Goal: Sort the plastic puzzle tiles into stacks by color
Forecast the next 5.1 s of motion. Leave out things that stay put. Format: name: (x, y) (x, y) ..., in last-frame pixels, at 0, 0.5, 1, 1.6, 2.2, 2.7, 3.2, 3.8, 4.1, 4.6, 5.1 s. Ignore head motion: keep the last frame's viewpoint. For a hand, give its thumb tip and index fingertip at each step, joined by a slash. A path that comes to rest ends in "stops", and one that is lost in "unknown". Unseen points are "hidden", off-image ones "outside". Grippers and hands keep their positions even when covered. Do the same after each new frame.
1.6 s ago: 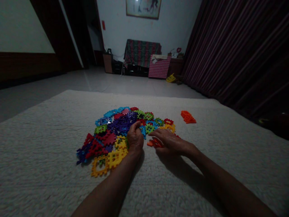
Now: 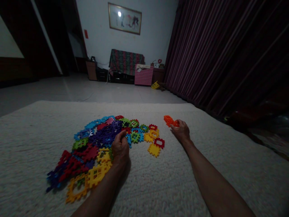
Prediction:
yellow square frame tile: (153, 133) (153, 133) (153, 134) (148, 138) (169, 133) (184, 129) (185, 139) (180, 133) stops
yellow square frame tile: hidden hidden hidden hidden (149, 140) (149, 140) (149, 140) (149, 140) (149, 140) (150, 139) (154, 132)
left hand: (124, 137)/(126, 132) (133, 144)/(138, 137) (139, 147)/(143, 143) (140, 146)/(143, 147) stops
right hand: (170, 124)/(175, 121) (169, 125)/(172, 120) (150, 135)/(153, 129) (146, 139)/(142, 129) unknown

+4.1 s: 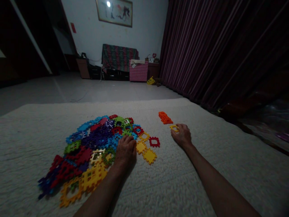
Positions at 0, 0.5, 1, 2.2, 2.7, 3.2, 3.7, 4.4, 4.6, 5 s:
yellow square frame tile: (144, 137) (145, 137) (148, 130) (156, 132) (155, 131) (156, 132) (158, 130) (174, 127) stops
right hand: (173, 129)/(175, 126) (145, 140)/(147, 136) (151, 130)/(150, 131) (153, 133)/(157, 131) (152, 135)/(155, 132) (154, 134)/(157, 128) (158, 133)/(158, 129) (174, 130)/(175, 126) (173, 130)/(176, 124) (172, 128)/(176, 121)

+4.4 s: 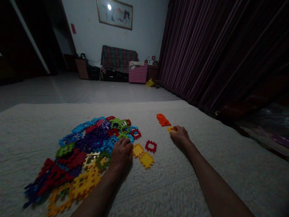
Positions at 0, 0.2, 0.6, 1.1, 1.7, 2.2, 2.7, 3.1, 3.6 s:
solid yellow square tile: (138, 150) (138, 150) (138, 150) (138, 150) (154, 134) (158, 136) (173, 127) stops
right hand: (171, 132)/(173, 128) (171, 133)/(174, 126) (170, 131)/(174, 123) (144, 151)/(142, 143) (156, 132)/(154, 132) (158, 140)/(157, 134) (171, 129)/(174, 125) (171, 130)/(174, 128) (170, 132)/(174, 128)

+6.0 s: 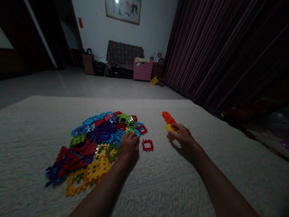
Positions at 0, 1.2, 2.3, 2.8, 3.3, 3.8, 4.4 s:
solid yellow square tile: (171, 128) (178, 127) stops
green frame tile: (113, 153) (113, 153) (118, 151) (131, 137) hidden hidden hidden
yellow lattice tile: (102, 151) (102, 151) (102, 151) (112, 154) (114, 154) (113, 157) (107, 154)
left hand: (137, 140)/(140, 142) (140, 143)/(143, 143) (106, 155)/(106, 150) (109, 157)/(111, 151) (107, 156)/(114, 144) (107, 156)/(114, 143) (103, 155)/(110, 141)
right hand: (170, 132)/(171, 127) (175, 129)/(181, 124) (121, 152)/(116, 151) (128, 142)/(130, 134) (124, 149)/(120, 143) (121, 148)/(118, 144) (123, 143)/(122, 145)

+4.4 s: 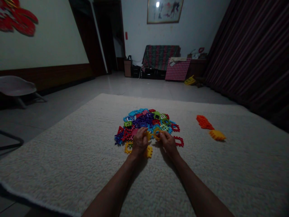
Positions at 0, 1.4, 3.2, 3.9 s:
yellow window tile: (149, 152) (142, 149) (174, 140) hidden
yellow square frame tile: (129, 148) (135, 148) hidden hidden
left hand: (143, 137)/(149, 129) (133, 152)/(135, 141) (168, 148)/(173, 140) (162, 135)/(162, 132)
right hand: (159, 132)/(158, 135) (142, 154)/(144, 142) (169, 140)/(172, 133) (179, 138)/(177, 134)

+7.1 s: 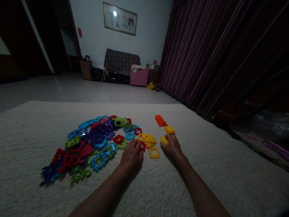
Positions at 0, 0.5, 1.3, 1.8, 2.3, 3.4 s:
yellow puzzle tile: (164, 140) (172, 131) (172, 132) (172, 132) (172, 132) hidden
yellow puzzle tile: (150, 140) (150, 140) (150, 140) (150, 140) (151, 141) (173, 132)
right hand: (162, 141)/(164, 137) (171, 133)/(175, 129) (171, 135)/(173, 130) (159, 140)/(155, 132) (153, 143)/(149, 137) (171, 135)/(177, 132)

